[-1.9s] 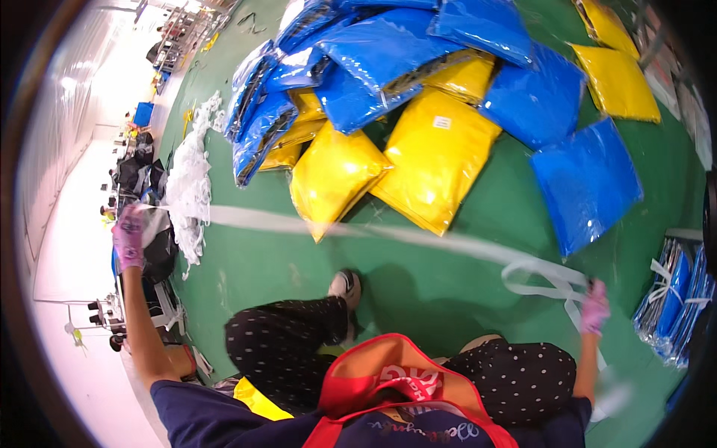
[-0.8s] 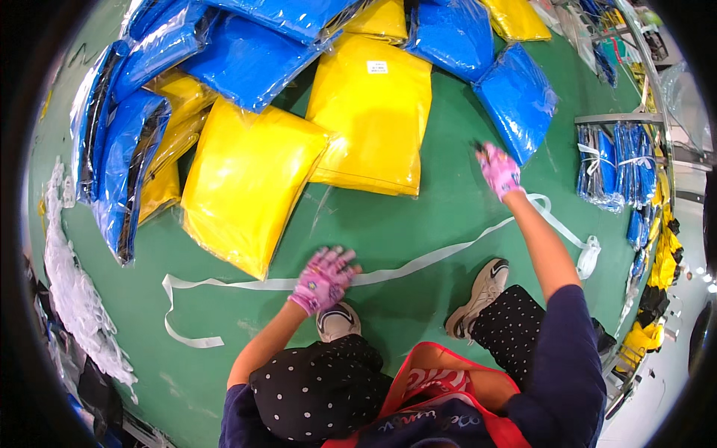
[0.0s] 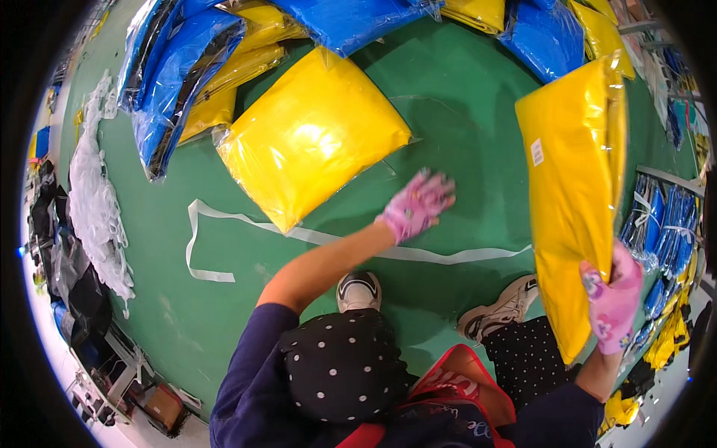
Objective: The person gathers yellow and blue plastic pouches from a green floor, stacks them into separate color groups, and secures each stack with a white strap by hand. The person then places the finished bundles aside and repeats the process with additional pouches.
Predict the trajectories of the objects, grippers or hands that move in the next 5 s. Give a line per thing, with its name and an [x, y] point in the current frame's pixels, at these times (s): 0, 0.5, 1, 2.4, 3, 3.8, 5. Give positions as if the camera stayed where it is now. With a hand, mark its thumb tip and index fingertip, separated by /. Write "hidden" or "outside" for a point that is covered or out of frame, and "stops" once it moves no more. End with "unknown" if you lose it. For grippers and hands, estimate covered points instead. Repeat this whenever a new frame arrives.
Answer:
yellow plastic pouch: [574, 196] [442, 238] [449, 231] [455, 199] [513, 114] stops
yellow plastic pouch: [311, 137] [311, 137] [311, 137] [311, 137] [232, 197] [454, 199] [474, 180]
left hand: [434, 224]/[451, 198] [383, 257]/[384, 232] [394, 200]/[399, 184] [305, 173]/[260, 166] [161, 314]/[124, 277] [468, 188]/[481, 139] [452, 182]/[414, 141]
right hand: [580, 259]/[584, 238] [497, 234]/[503, 218] [521, 202]/[519, 196] [451, 202]/[470, 165] [406, 268]/[453, 111] [491, 228]/[495, 218] [498, 243]/[514, 216]

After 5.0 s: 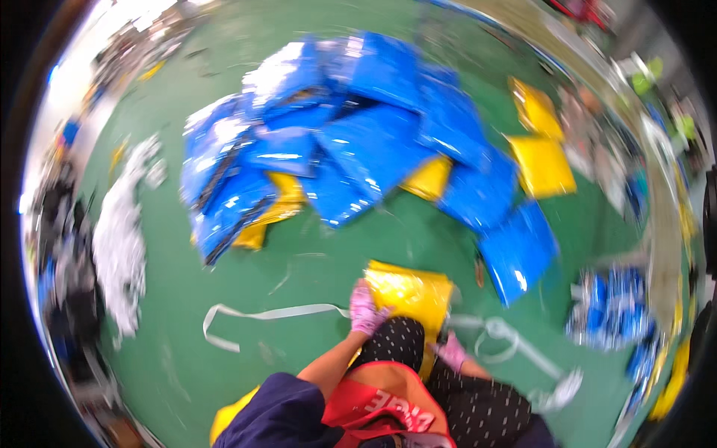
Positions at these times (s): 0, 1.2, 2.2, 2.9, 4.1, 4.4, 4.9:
yellow plastic pouch: [409, 272] [409, 272] [409, 272] [408, 274] [539, 161] stops
yellow plastic pouch: [409, 305] [398, 311] [398, 311] [400, 306] [514, 114] stops
yellow plastic pouch: hidden [341, 170] [336, 246] [326, 230] stops
blue plastic pouch: [519, 251] [519, 251] [519, 251] [519, 251] [496, 244] [513, 237] [430, 286]
blue plastic pouch: [479, 193] [479, 193] [479, 193] [479, 193] [481, 185] [491, 188] [485, 207]
blue plastic pouch: [375, 146] [357, 113] [392, 147] stops
blue plastic pouch: [336, 193] [297, 128] [306, 140] stops
left hand: [391, 306]/[367, 280] [401, 118]/[395, 113] [392, 285]/[392, 285] [371, 303]/[364, 296] [433, 187]/[421, 197] [459, 201]/[447, 204] [400, 272]/[403, 276]
right hand: [429, 346]/[446, 328] [463, 270]/[460, 267] [380, 244]/[376, 237] [417, 311]/[426, 296] [510, 273]/[505, 278] [518, 260]/[512, 255] [464, 323]/[456, 319]

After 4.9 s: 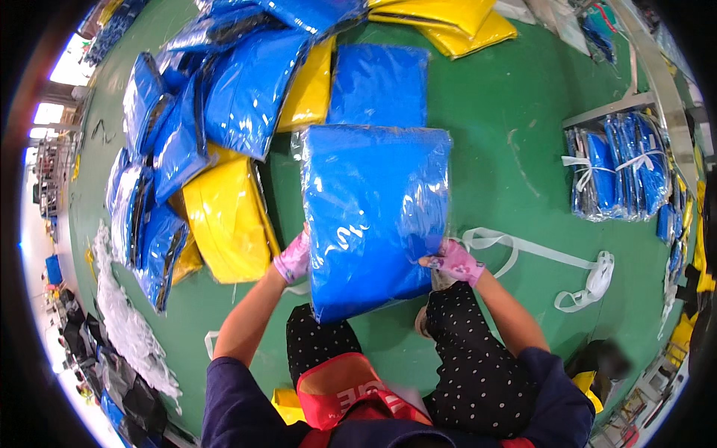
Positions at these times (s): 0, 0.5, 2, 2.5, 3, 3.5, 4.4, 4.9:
blue plastic pouch: [375, 218] [357, 264] [333, 216] [333, 216] [333, 216] [333, 216] hidden hidden
blue plastic pouch: [379, 86] [379, 86] [345, 274] [342, 257] [340, 246] stops
blue plastic pouch: [255, 90] [255, 90] [255, 90] [255, 90] [280, 111] [312, 132] [335, 221] hidden
blue plastic pouch: [314, 11] [314, 11] [314, 11] [314, 11] [306, 5] outside [299, 129] [288, 97]
left hand: [317, 224]/[335, 223] [340, 301]/[312, 274] [327, 294]/[320, 281] [293, 213]/[285, 206] [317, 179]/[320, 180] [224, 136]/[235, 134] [287, 187]/[278, 175] [221, 120]/[251, 129]
right hand: [430, 253]/[421, 249] [412, 297]/[419, 288] [404, 261]/[375, 267] [393, 295]/[377, 267] [338, 14]/[332, 32] [341, 18]/[335, 21] [375, 169]/[375, 142] [329, 85]/[361, 73]

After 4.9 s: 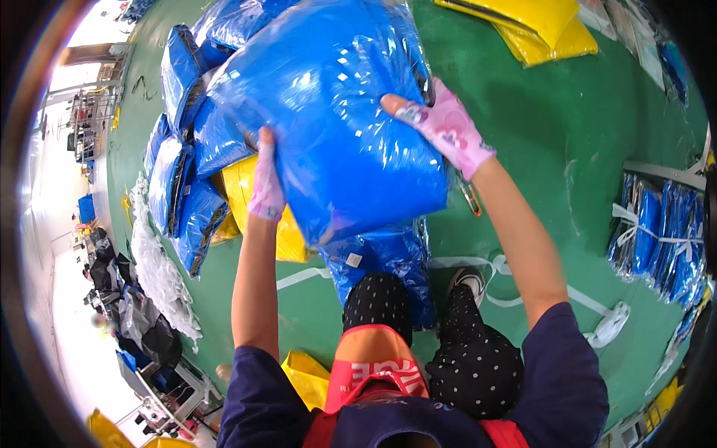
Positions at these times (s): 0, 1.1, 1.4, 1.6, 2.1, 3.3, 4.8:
blue plastic pouch: [336, 118] [365, 268] [364, 255] stops
blue plastic pouch: [218, 137] [218, 137] [218, 137] [218, 137] [217, 115] [308, 206] [357, 277]
blue plastic pouch: [256, 10] [256, 10] [256, 10] [256, 10] [248, 12] [296, 131] [349, 307]
left hand: [262, 128]/[297, 127] [347, 235]/[342, 221] [354, 228]/[352, 224] [358, 225]/[354, 221] [232, 159]/[246, 155] [279, 154]/[281, 148] [341, 327]/[340, 319]
right hand: [385, 108]/[425, 82] [366, 256]/[389, 220] [379, 242]/[387, 220] [379, 236]/[385, 217] [270, 8]/[288, 23] [348, 119]/[371, 112] [412, 341]/[427, 328]

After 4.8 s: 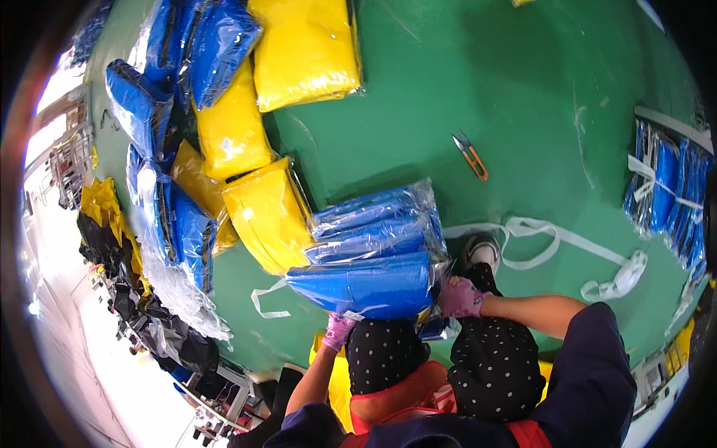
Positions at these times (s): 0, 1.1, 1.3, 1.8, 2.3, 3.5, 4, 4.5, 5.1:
blue plastic pouch: [364, 287] [387, 229] [383, 235] [393, 236] [393, 236] [393, 236] [393, 236] hidden hidden
blue plastic pouch: [195, 241] [195, 241] [195, 241] [240, 223] [254, 206] [320, 100] [265, 156] [370, 299] [372, 268]
blue plastic pouch: [155, 213] [155, 213] [155, 213] [155, 213] [182, 195] hidden hidden [365, 249] hidden
left hand: [359, 312]/[356, 304] [373, 212]/[367, 200] [249, 217]/[250, 216] [261, 243]/[271, 236] [192, 238]/[202, 240] [271, 125]/[299, 117] [177, 222]/[210, 185] [328, 305]/[339, 300] [362, 256]/[342, 225]
right hand: [431, 317]/[444, 300] [395, 221]/[397, 196] [399, 219]/[398, 192] [259, 193]/[272, 197] [275, 192]/[283, 180] [348, 58]/[377, 40] [300, 184]/[373, 97] [417, 316]/[440, 272] [376, 256]/[395, 216]

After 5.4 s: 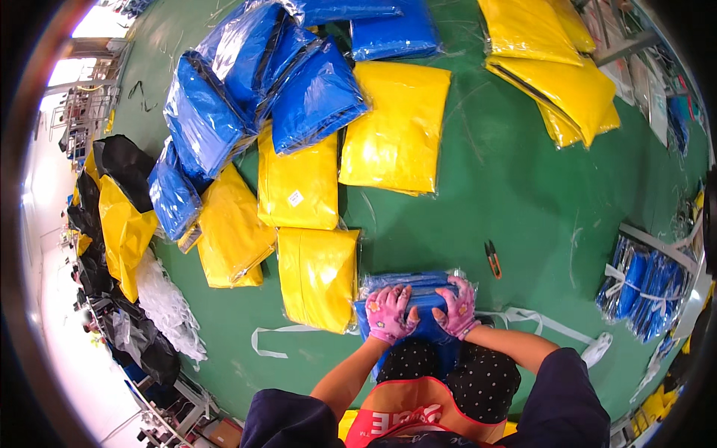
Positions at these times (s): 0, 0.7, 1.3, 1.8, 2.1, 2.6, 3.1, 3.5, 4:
blue plastic pouch: [204, 114] [204, 114] [258, 176] [416, 199] [398, 219] [396, 255] [394, 294] [392, 327] hidden
blue plastic pouch: [317, 97] [317, 97] [321, 105] [555, 158] [470, 180] [433, 198] [439, 240] [384, 372] [409, 360]
left hand: [417, 310]/[409, 288] [250, 177]/[270, 169] [282, 214]/[285, 205] [360, 221]/[353, 195] [374, 165]/[369, 148] [403, 226]/[403, 217] [325, 258]/[329, 218] [326, 375]/[334, 371] [385, 380]/[365, 348]
right hand: [432, 311]/[441, 290] [371, 121]/[379, 119] [358, 118]/[366, 118] [614, 226]/[603, 208] [563, 220]/[554, 207] [511, 160]/[517, 145] [576, 198]/[527, 172] [431, 398]/[448, 360] [440, 373]/[464, 342]

